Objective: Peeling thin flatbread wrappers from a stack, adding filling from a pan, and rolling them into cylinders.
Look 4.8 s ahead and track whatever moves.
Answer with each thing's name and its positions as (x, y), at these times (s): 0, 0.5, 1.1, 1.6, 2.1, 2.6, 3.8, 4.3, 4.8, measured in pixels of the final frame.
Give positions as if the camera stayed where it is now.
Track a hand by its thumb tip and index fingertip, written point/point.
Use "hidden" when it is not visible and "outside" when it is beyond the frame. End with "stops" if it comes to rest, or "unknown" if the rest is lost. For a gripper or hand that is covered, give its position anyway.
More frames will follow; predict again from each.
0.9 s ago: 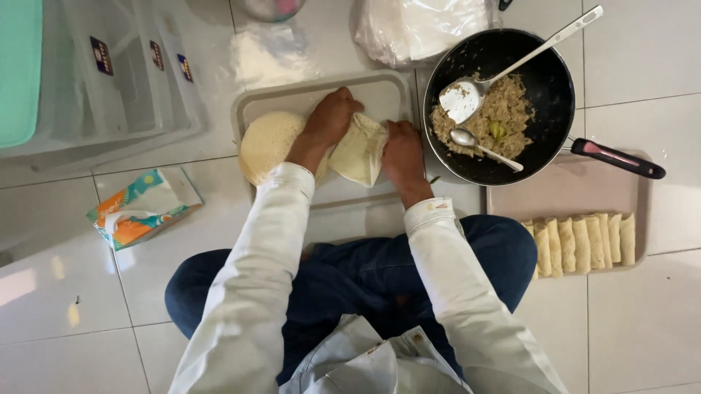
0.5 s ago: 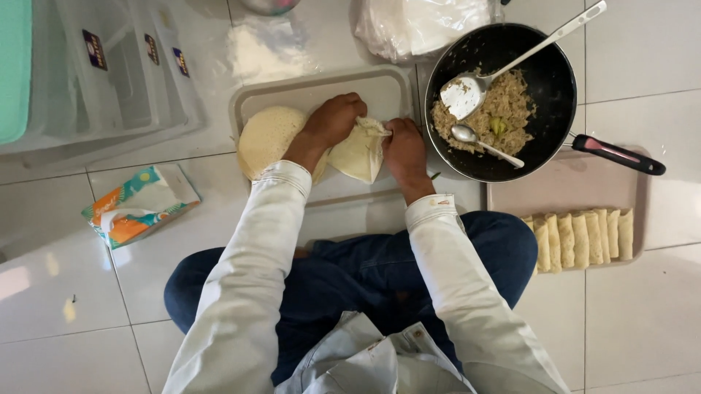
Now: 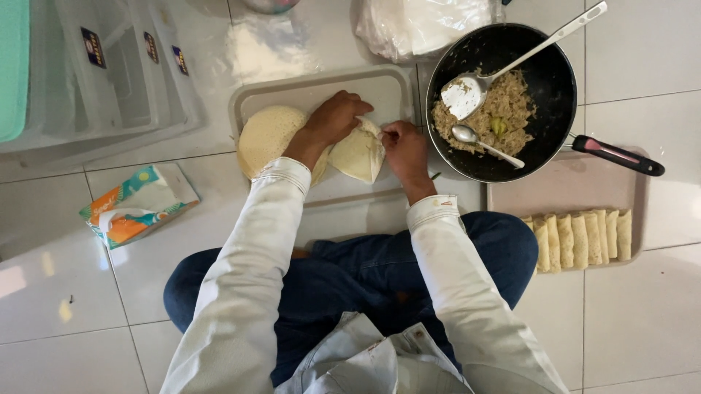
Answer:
left hand: (360, 120)/(369, 115) (365, 123)/(371, 125) (362, 131)/(367, 128) (358, 137)/(359, 136) (357, 143)/(357, 138) (358, 141)/(362, 132) (348, 153)/(353, 144) stops
right hand: (381, 134)/(385, 129) (378, 137)/(380, 127) (375, 140)/(377, 128) (375, 148)/(373, 138) (378, 151)/(373, 144) (381, 150)/(380, 132) (372, 157)/(372, 146) (365, 159)/(371, 145) (372, 155)/(373, 148)

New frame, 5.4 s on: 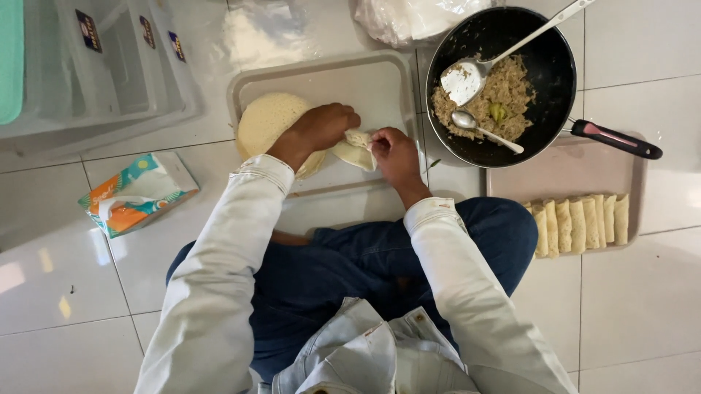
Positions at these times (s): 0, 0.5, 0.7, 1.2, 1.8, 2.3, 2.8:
thin flatbread wrapper with filling: (356, 146) (356, 151) (356, 151) (369, 129) (370, 128) (370, 131) (371, 137)
left hand: (341, 139)/(350, 131) (344, 145)/(350, 134) (344, 142)/(352, 135) (355, 131)/(364, 119) (359, 129)/(362, 119) (363, 129)/(361, 124) (359, 140)/(363, 129)
right hand: (373, 145)/(374, 139) (366, 155)/(370, 137) (368, 158)/(369, 142) (383, 134)/(381, 121) (384, 127)/(381, 121) (383, 135)/(381, 125) (381, 142)/(379, 137)

